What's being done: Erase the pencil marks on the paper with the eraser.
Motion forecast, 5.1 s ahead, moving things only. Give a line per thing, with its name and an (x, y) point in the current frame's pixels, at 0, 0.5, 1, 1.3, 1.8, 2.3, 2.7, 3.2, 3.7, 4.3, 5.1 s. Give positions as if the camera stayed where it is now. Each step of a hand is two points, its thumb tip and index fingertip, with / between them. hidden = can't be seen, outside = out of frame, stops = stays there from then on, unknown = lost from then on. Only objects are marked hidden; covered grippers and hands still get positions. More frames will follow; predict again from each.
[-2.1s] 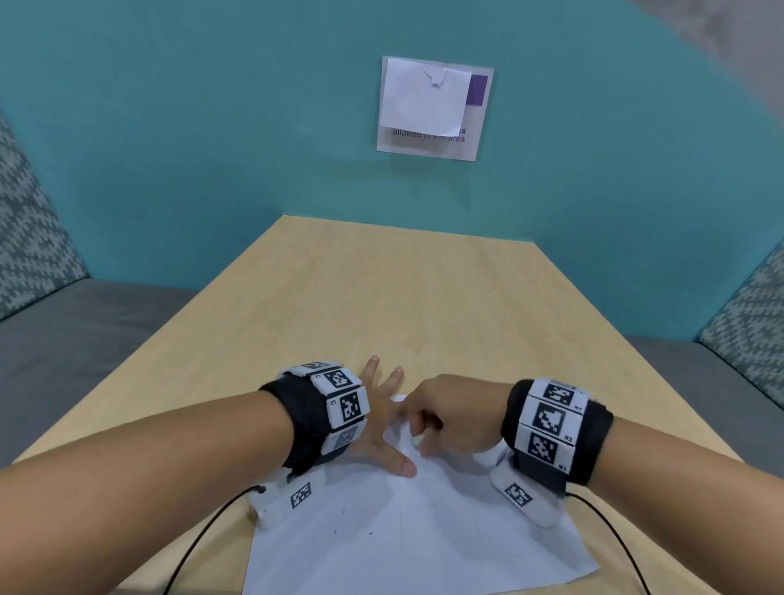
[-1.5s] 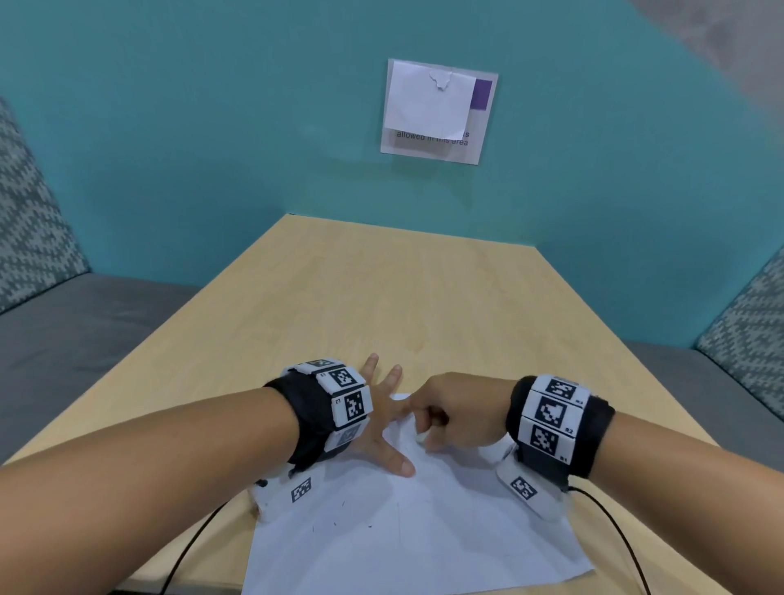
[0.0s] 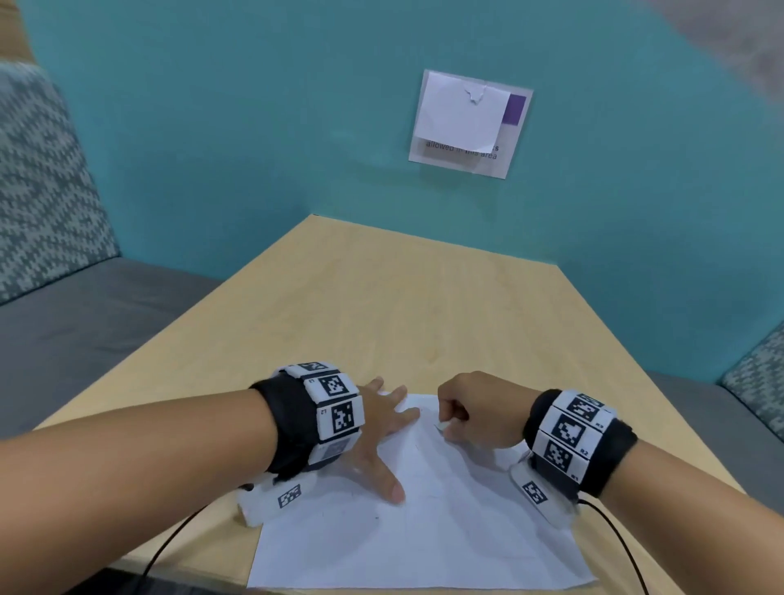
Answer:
small white eraser: (442, 426) (420, 434) (412, 443) (411, 446) (407, 475) (429, 442) (419, 467) (437, 432) (417, 476) (424, 475) (440, 440)
left hand: (400, 492)/(420, 404) (393, 503)/(422, 409) (392, 506)/(423, 411) (391, 505)/(422, 413) (392, 501)/(423, 419) (391, 503)/(415, 405) (391, 503)/(417, 406) (395, 504)/(414, 406) (414, 506)/(431, 436) (411, 509)/(440, 430) (413, 508)/(448, 414)
right hand: (446, 427)/(448, 422) (422, 437)/(422, 431) (416, 446)/(418, 442) (414, 450)/(416, 445) (413, 471)/(414, 469) (430, 448)/(431, 439) (424, 466)/(425, 461) (439, 437)/(441, 430) (422, 479)/(422, 473) (427, 479)/(425, 469) (442, 445)/(444, 438)

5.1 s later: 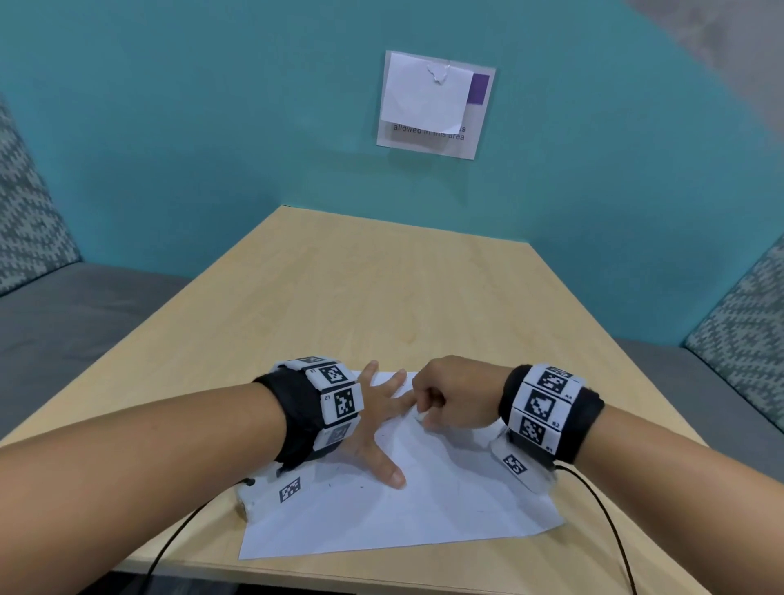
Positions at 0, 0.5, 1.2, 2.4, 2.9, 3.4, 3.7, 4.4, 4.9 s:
small white eraser: (420, 416) (415, 436) (426, 410) (435, 412) (423, 446) (431, 426) (430, 427) (432, 439) (426, 449)
left hand: (398, 482)/(427, 392) (399, 482)/(427, 394) (398, 483)/(421, 389) (397, 489)/(417, 387) (416, 477)/(427, 394) stops
right hand: (423, 420)/(424, 414) (419, 439)/(416, 431) (426, 416)/(426, 407) (434, 418)/(437, 411) (426, 447)/(425, 442) (433, 431)/(435, 423) (431, 433)/(433, 425) (434, 443)/(436, 436) (428, 451)/(428, 444)

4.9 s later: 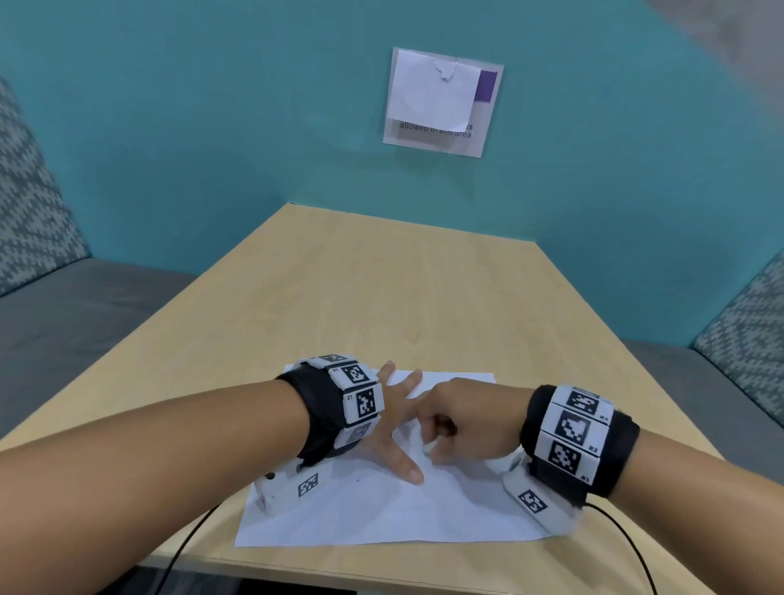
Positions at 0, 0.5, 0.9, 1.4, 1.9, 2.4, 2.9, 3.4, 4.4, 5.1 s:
small white eraser: (429, 448) (441, 429) (427, 441) (403, 479) (392, 470) (407, 449) (408, 480) (407, 482) (412, 492) (429, 456)
white sheet of paper: (394, 455) (394, 455) (391, 451) (390, 444) (389, 440) (390, 440) (391, 439) (391, 438) stops
left hand: (416, 478)/(440, 396) (417, 476)/(438, 390) (397, 474)/(412, 373) (364, 529)/(410, 410) (370, 524)/(410, 418) (370, 524)/(411, 412) (369, 523)/(406, 408) (369, 522)/(406, 406) (389, 512)/(432, 429) (388, 513)/(431, 419)
right hand: (431, 450)/(431, 442) (445, 429)/(446, 425) (428, 441)/(426, 431) (405, 476)/(406, 464) (397, 472)/(393, 462) (410, 452)/(406, 444) (411, 477)/(406, 470) (412, 484)/(410, 475) (420, 489)/(417, 488) (432, 460)/(428, 450)

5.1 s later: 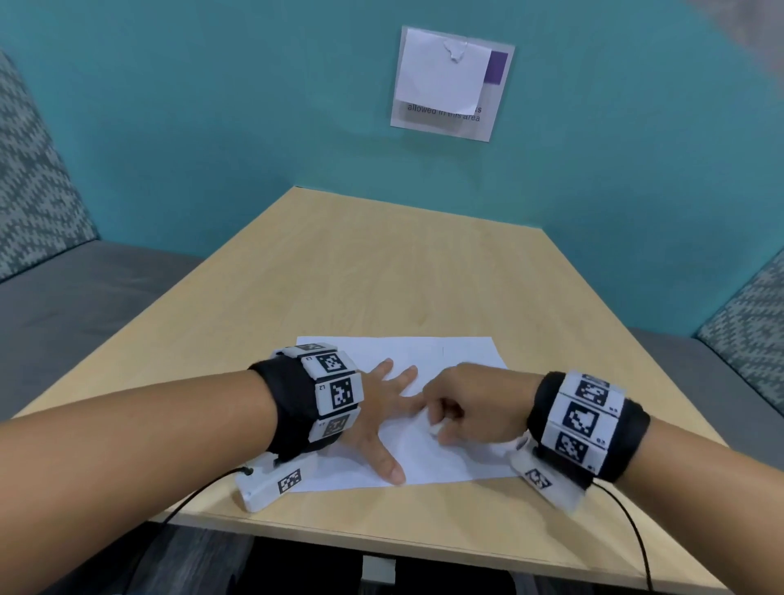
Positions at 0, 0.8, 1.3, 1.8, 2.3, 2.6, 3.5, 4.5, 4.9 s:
small white eraser: (435, 429) (426, 455) (446, 422) (437, 437) (431, 462) (433, 458) (442, 455) (455, 440) (454, 443)
left hand: (395, 482)/(436, 396) (395, 481)/(441, 396) (396, 479)/(429, 390) (409, 479)/(444, 411) (407, 478)/(446, 413) (408, 478)/(448, 413) (409, 478)/(454, 399) (424, 474)/(457, 406) (423, 475)/(460, 409)
right hand: (437, 434)/(434, 424) (430, 458)/(430, 452) (450, 426)/(449, 416) (439, 442)/(434, 434) (437, 466)/(432, 458) (437, 460)/(434, 452) (445, 456)/(442, 446) (455, 447)/(457, 438) (457, 450)/(456, 440)

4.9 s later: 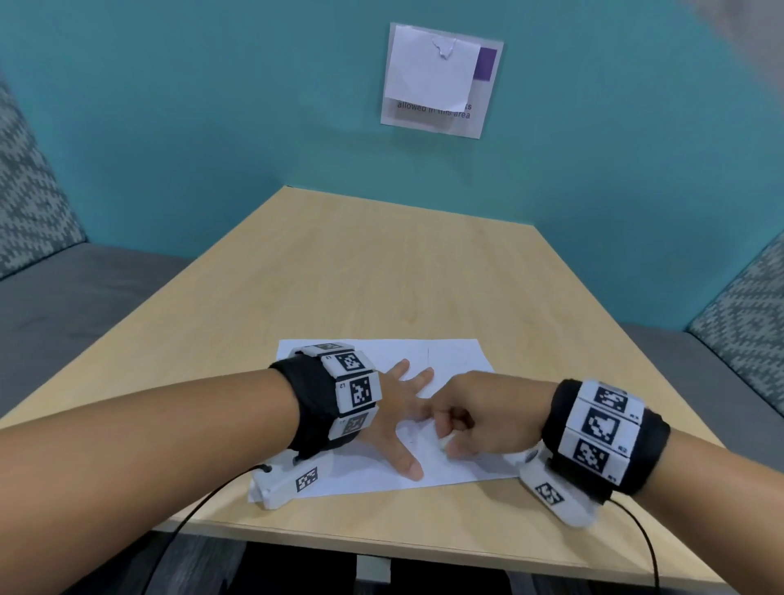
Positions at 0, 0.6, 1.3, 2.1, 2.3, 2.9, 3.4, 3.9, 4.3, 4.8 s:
small white eraser: (445, 442) (439, 454) (462, 382) (404, 375) (395, 386) (397, 391) (398, 400) (423, 380) (436, 370) (421, 377)
white sheet of paper: (383, 413) (383, 413) (337, 458) (336, 464) (338, 464) (338, 464) (338, 466) (340, 463) (335, 462) (343, 462)
left hand: (414, 475)/(451, 408) (412, 478)/(449, 411) (366, 530)/(412, 432) (388, 430)/(404, 360) (388, 431)/(405, 362) (388, 433)/(401, 363) (386, 432)/(398, 362) (388, 433)/(397, 360) (395, 430)/(410, 358) (401, 432)/(422, 358)
right hand: (448, 449)/(446, 439) (442, 457)/(440, 448) (464, 382)/(466, 380) (403, 379)/(409, 373) (396, 389)/(403, 382) (398, 393)/(402, 384) (400, 403)/(402, 395) (424, 385)/(427, 377) (435, 375)/(438, 367) (423, 380)/(428, 374)

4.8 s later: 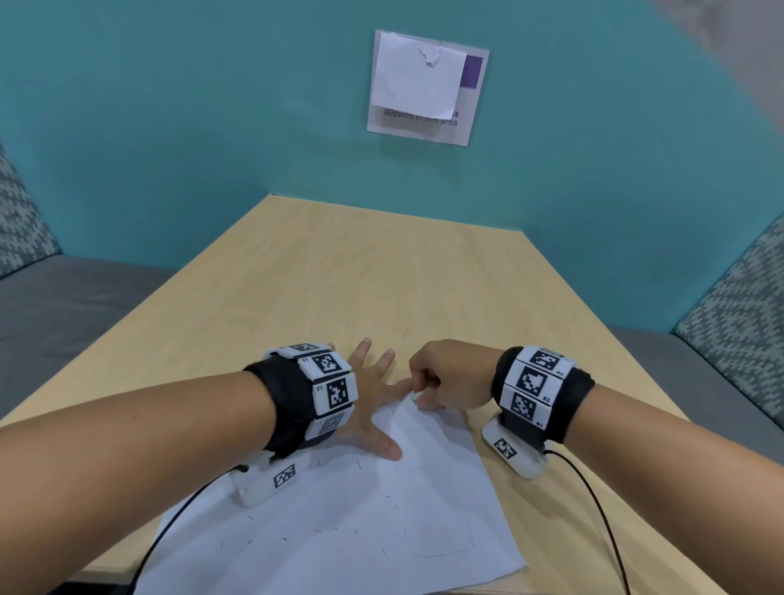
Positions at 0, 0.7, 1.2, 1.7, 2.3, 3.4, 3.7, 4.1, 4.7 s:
small white eraser: (415, 396) (408, 413) (417, 418) (433, 393) (429, 402) (433, 401) (432, 410) (437, 404) (432, 418)
left hand: (396, 456)/(416, 375) (398, 454)/(412, 382) (398, 456)/(414, 375) (407, 454)/(426, 378) (412, 457)/(431, 377) stops
right hand: (418, 399)/(423, 393) (409, 418)/(415, 410) (420, 420)/(423, 411) (434, 396)/(438, 389) (430, 407)/(434, 401) (432, 406)/(436, 397) (433, 412)/(436, 404) (437, 410)/(440, 403) (431, 419)/(433, 414)

